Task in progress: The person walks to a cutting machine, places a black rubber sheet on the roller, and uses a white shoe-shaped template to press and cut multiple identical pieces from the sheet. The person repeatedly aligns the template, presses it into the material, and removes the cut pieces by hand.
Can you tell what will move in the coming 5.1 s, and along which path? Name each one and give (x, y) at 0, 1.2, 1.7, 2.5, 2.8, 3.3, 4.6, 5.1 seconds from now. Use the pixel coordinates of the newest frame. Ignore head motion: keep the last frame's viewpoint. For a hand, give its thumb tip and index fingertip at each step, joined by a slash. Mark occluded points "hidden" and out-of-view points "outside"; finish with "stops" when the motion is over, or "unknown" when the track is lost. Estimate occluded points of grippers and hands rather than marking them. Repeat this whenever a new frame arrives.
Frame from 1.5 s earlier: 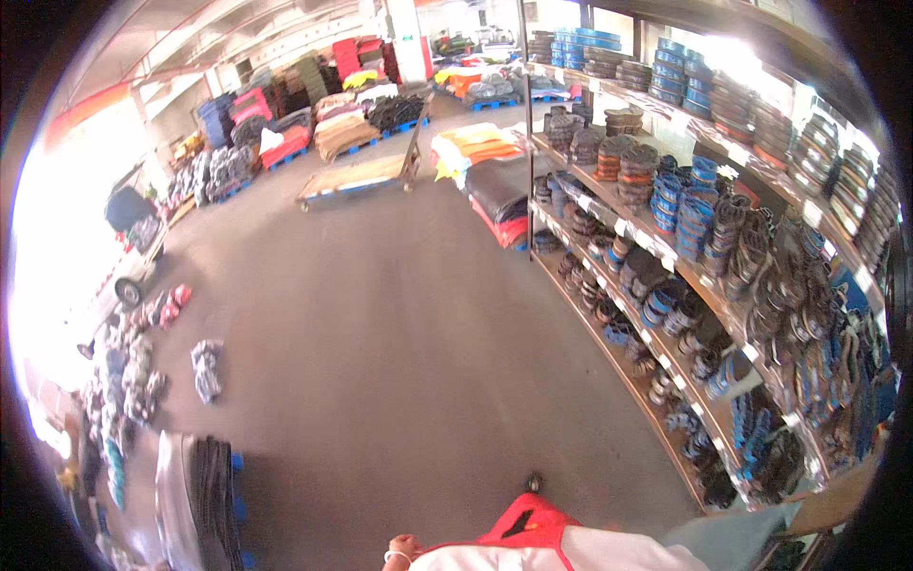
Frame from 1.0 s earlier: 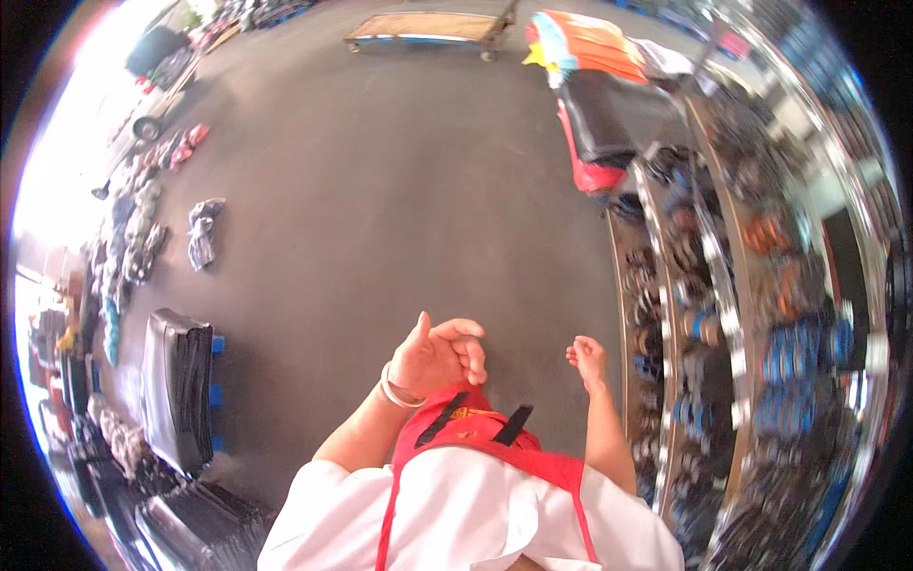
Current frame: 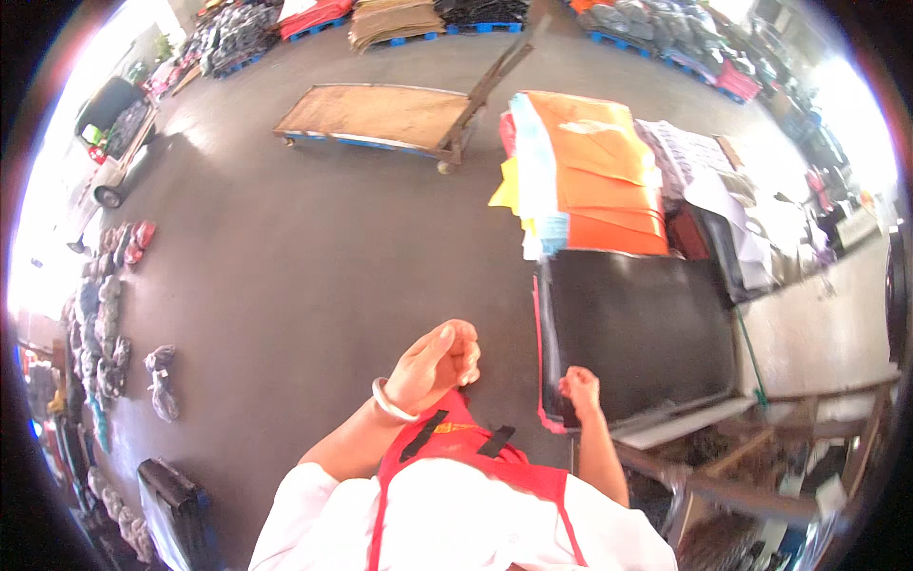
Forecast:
wooden platform cart with metal handle: (382, 117) (382, 117) (422, 80) (399, 67) (387, 52) (387, 52) hidden hidden
left hand: (443, 326)/(472, 340) (458, 32)/(464, 43) (483, 33)/(488, 42) outside/(472, 1) outside outside (659, 25)/(662, 30) (705, 59)/(705, 62)
right hand: (568, 372)/(564, 371) (567, 57)/(566, 70) (533, 55)/(532, 60) (482, 15)/(490, 23) (481, 6)/(480, 11) outside (658, 25)/(657, 25) (709, 57)/(707, 56)

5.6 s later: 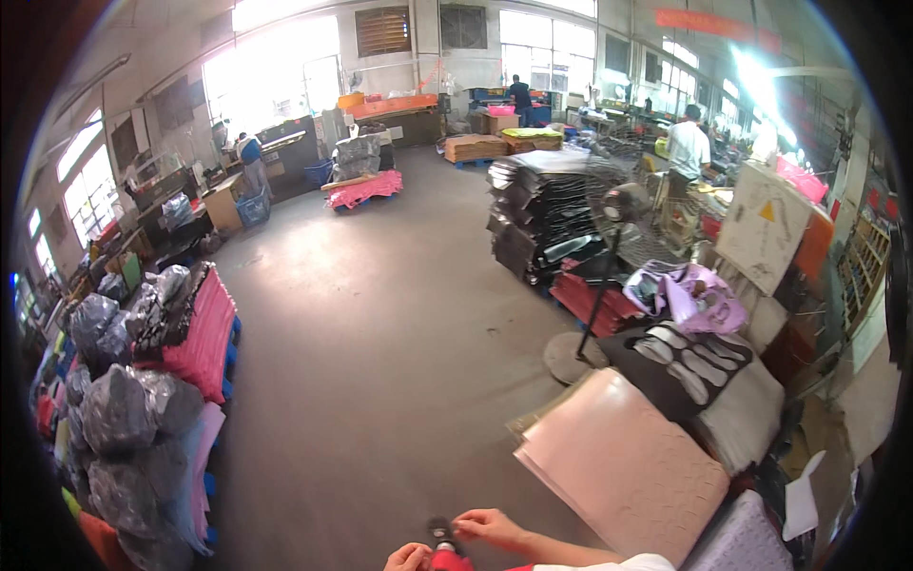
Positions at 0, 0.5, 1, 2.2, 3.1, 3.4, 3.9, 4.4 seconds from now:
left hand: (423, 549)/(433, 550) (403, 341)/(405, 347) (369, 336)/(368, 343) (442, 191)/(443, 194) (503, 174)/(502, 176) (537, 164)/(538, 167) (542, 163)/(541, 165) (577, 160)/(575, 163)
right hand: (460, 521)/(453, 523) (465, 392)/(468, 392) (437, 278)/(442, 278) (481, 182)/(484, 186) (533, 165)/(536, 170) (558, 176)/(562, 183) (583, 166)/(585, 169) (605, 170)/(605, 172)

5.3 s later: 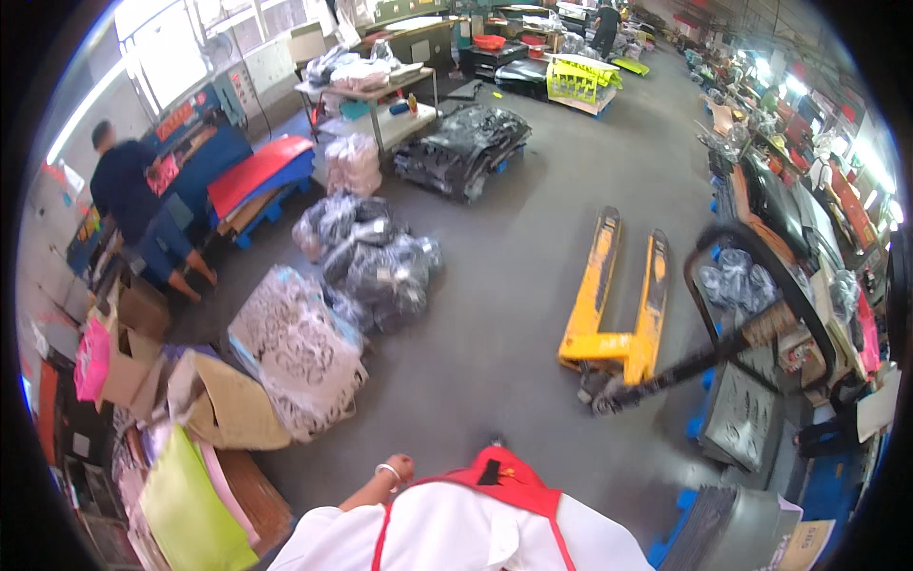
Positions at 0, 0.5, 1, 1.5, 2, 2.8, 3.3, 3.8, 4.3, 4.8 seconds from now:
left hand: (415, 462)/(417, 464) (429, 333)/(427, 338) (490, 213)/(488, 219) (529, 150)/(523, 163) (537, 129)/(536, 134) (499, 95)/(499, 99) (509, 75)/(508, 78) (500, 89)/(493, 88) stops
right hand: (556, 502)/(555, 507) (556, 277)/(559, 280) (595, 270)/(596, 276) (594, 164)/(593, 166) (604, 157)/(606, 161) (551, 86)/(551, 90) (535, 80)/(539, 85) stops

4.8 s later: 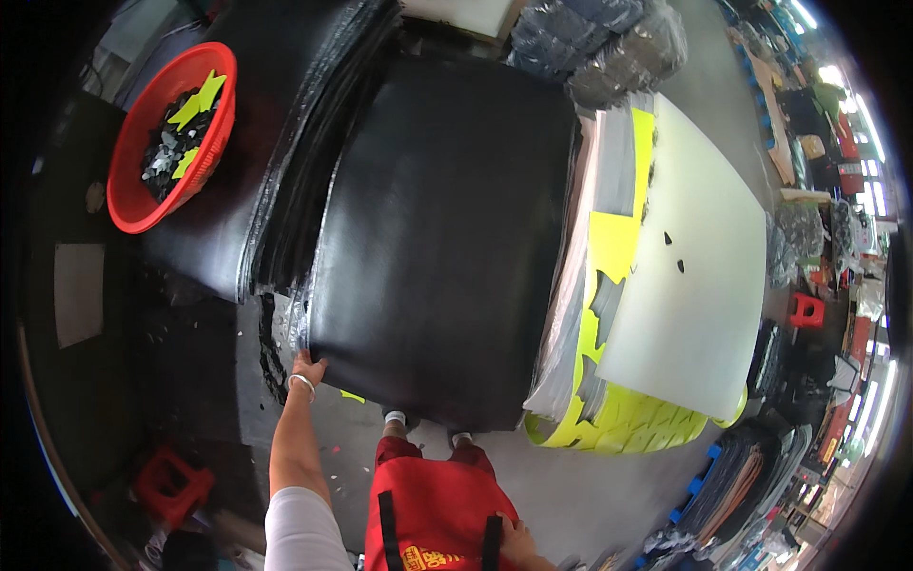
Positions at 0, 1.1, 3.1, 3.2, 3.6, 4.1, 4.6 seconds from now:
black rubber sheet: (439, 243) (479, 247) hidden hidden hidden hidden hidden
left hand: (325, 359)/(307, 349) (367, 384)/(352, 388) unknown
right hand: (487, 543)/(499, 512) (457, 516)/(477, 495) unknown

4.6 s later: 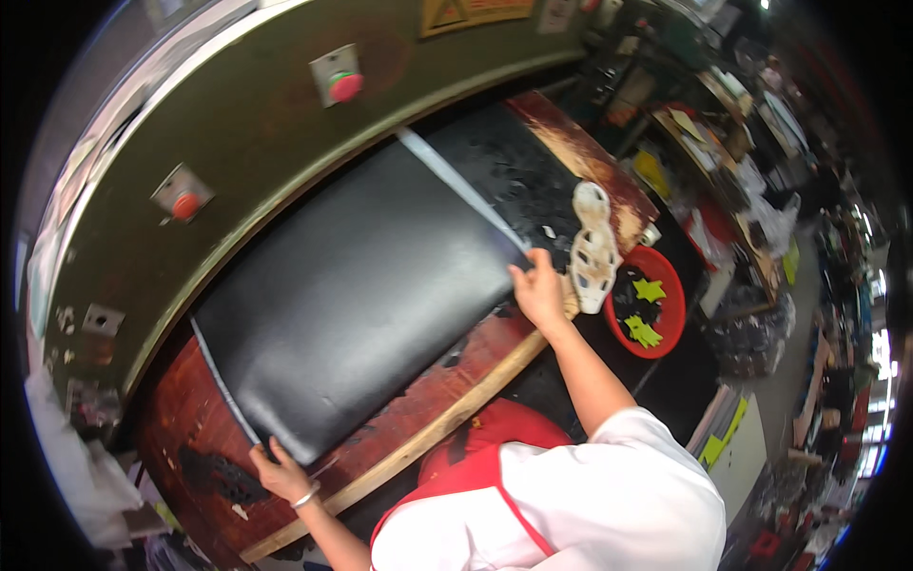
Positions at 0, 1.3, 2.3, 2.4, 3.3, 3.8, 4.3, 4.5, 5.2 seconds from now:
black rubber sheet: (357, 297) (357, 285) (318, 299) (317, 298) (298, 254) (298, 254) (298, 254) (335, 288) (342, 295)
white shoe-shaped cutting template: (593, 247) (575, 223) (264, 330) (264, 329) (249, 304) (242, 291) (259, 321) (270, 330) (317, 307)
red-brown wooden sliding press table: (414, 378) (414, 378) (414, 378) (414, 378) (345, 328) (322, 320) (303, 399) (312, 430) (312, 430)
left hand: (269, 437)/(259, 443) (254, 433)/(247, 440) (276, 406)/(260, 401) (275, 404)/(258, 398) (251, 351)/(249, 348) (270, 369)/(267, 365) (262, 390)/(251, 378) (289, 411)/(273, 401) (318, 391)/(293, 377)
right hand: (511, 268)/(528, 255) (625, 231)/(576, 217) (290, 392)/(262, 345) (289, 390)/(262, 341) (348, 102)/(408, 67) (373, 287)/(374, 286) (279, 380)/(242, 320) (291, 392)/(271, 315) (351, 370)/(318, 312)

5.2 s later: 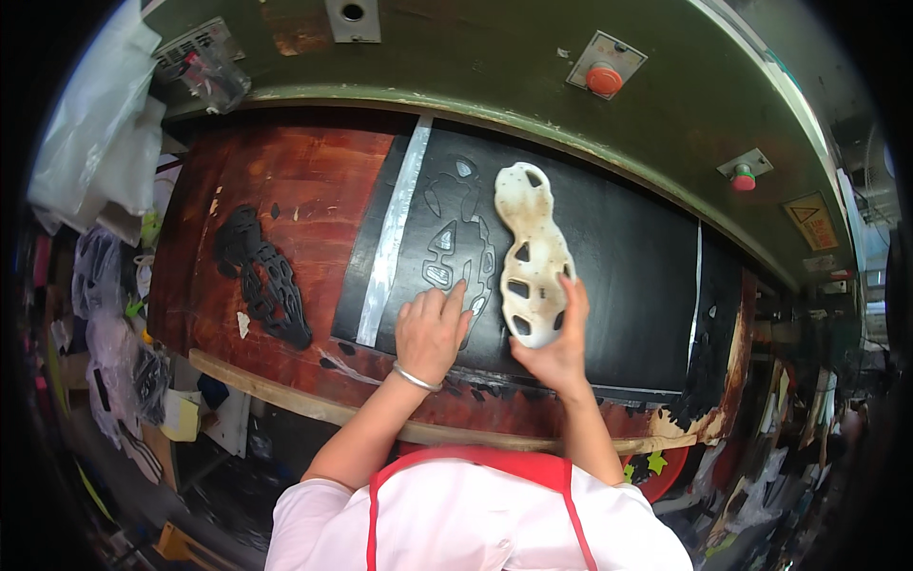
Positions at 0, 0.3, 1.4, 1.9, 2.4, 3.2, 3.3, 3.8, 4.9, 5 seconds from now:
black rubber sheet: (549, 264) (556, 254) (560, 194) (560, 194) (544, 265) (538, 270) (536, 272) (523, 253) (523, 253) (526, 268)
white shoe-shaped cutting template: (534, 254) (531, 237) (541, 172) (528, 207) (552, 262) (586, 256) (587, 248) (589, 205) (584, 227) (584, 237)
red-brown wooden sliding press table: (471, 383) (471, 383) (531, 228) (501, 316) (484, 388) (497, 371) (503, 362) (533, 258) (528, 329) (523, 344)
left hand: (466, 315)/(463, 284) (463, 290)/(464, 267) (463, 241)/(462, 241) (461, 286)/(465, 275) (480, 344)/(484, 322) (513, 344)/(516, 328) (510, 325)/(516, 310) (493, 268)/(493, 258) (517, 312)/(521, 304) (526, 314)/(533, 303)
right hand: (519, 335)/(564, 275) (517, 313)/(567, 250) (598, 284)/(602, 275) (532, 269)/(575, 215) (560, 337)/(597, 267) (565, 326)/(619, 278) (567, 311)/(622, 262) (713, 171)/(756, 196) (570, 279)/(615, 229) (563, 294)/(613, 242)

